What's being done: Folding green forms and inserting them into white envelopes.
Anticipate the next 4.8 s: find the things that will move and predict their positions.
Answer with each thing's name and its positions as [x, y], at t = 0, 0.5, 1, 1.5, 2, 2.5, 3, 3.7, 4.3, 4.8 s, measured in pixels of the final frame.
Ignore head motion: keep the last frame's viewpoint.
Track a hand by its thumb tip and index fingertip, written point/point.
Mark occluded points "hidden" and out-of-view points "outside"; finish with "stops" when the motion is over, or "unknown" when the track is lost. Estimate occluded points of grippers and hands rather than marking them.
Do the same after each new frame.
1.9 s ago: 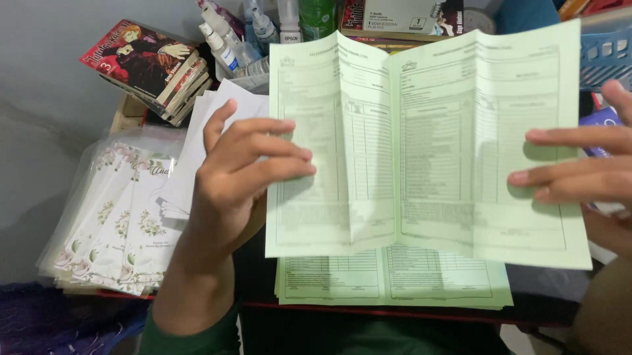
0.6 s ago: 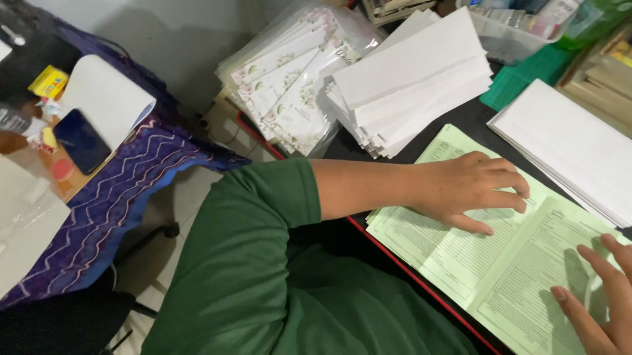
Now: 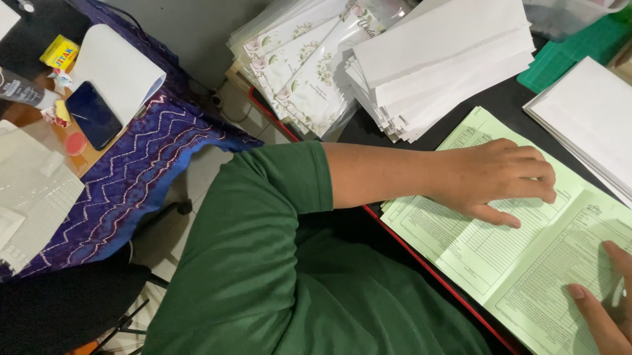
left hand: [518, 226]/[545, 202] [517, 245]/[567, 215] [505, 252]/[562, 185] [518, 244]/[583, 181] [524, 232]/[584, 180] [516, 273]/[593, 212] [492, 259]/[562, 179] [442, 266]/[544, 165] [512, 291]/[583, 204] [440, 265]/[529, 159]

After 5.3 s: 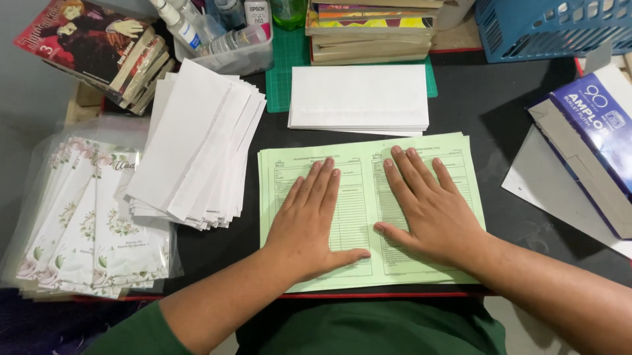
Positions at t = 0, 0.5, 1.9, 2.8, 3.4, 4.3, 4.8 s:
white envelope: [358, 97] [358, 97] [363, 129] [362, 138] [361, 137] [331, 98] [334, 96]
green printed form: hidden hidden hidden hidden hidden [406, 115] [498, 147]
left hand: [368, 256]/[336, 171] [354, 228]/[307, 169] [351, 176]/[320, 101] [337, 174]/[313, 98] [341, 175]/[315, 97] [283, 108]/[293, 124] [280, 109]/[289, 128]
right hand: [376, 229]/[385, 162] [400, 210]/[410, 160] [407, 134]/[406, 138] [393, 182]/[370, 151] [380, 185]/[368, 153] [435, 146]/[434, 149] [470, 86]/[445, 102]

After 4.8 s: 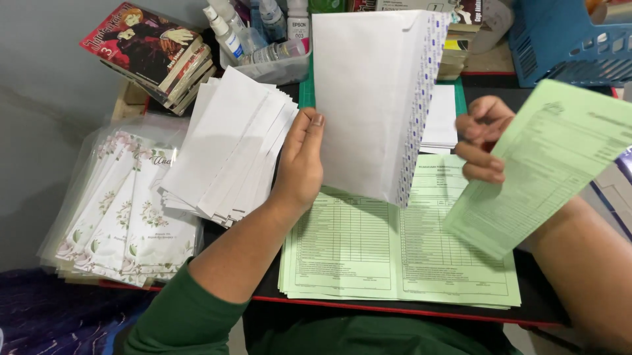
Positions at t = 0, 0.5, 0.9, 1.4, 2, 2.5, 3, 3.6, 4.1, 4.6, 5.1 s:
white envelope: [373, 106] [396, 126] [296, 96] [245, 142] [225, 146] stops
green printed form: [533, 168] [495, 225] [495, 221] [491, 208] [509, 197] [413, 150] [428, 166] [423, 160] [405, 184] [398, 231] [398, 226]
left hand: [317, 116]/[323, 134] [395, 183]/[329, 96] [303, 172]/[264, 84] [272, 161]/[236, 121] [341, 159]/[330, 113] [369, 166]/[352, 145] [412, 231]/[398, 153] [338, 140]/[341, 130] [262, 178]/[271, 171] [288, 240]/[309, 240] [393, 305]/[411, 283]
right hand: [507, 106]/[481, 119] [441, 169]/[397, 152] [451, 158]/[403, 147] [450, 148]/[407, 145] [500, 130]/[473, 167] [437, 144]/[451, 137] [425, 178]/[421, 138] [513, 180]/[460, 126] [598, 240]/[574, 220] [524, 286]/[489, 276] [460, 216]/[437, 185]

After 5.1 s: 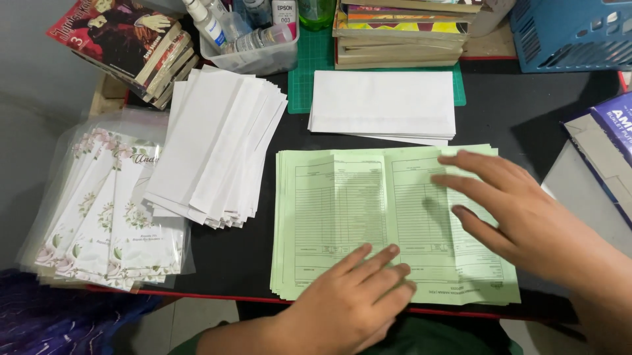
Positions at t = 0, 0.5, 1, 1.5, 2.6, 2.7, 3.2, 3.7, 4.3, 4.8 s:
left hand: [389, 306]/[406, 284] [384, 299]/[407, 254] [416, 295]/[410, 229] [414, 287]/[411, 228] [376, 250]/[334, 176] [396, 260]/[392, 182] [353, 233]/[343, 165] [332, 284]/[340, 164] [396, 283]/[392, 182] [381, 273]/[362, 170]
right hand: [458, 213]/[435, 180] [419, 184]/[416, 156] [422, 180]/[414, 156] [419, 204]/[403, 179] [421, 238]/[424, 166] [421, 237]/[424, 166] [424, 234]/[425, 166] [434, 280]/[426, 164] [390, 249]/[392, 164] [403, 243]/[410, 165]

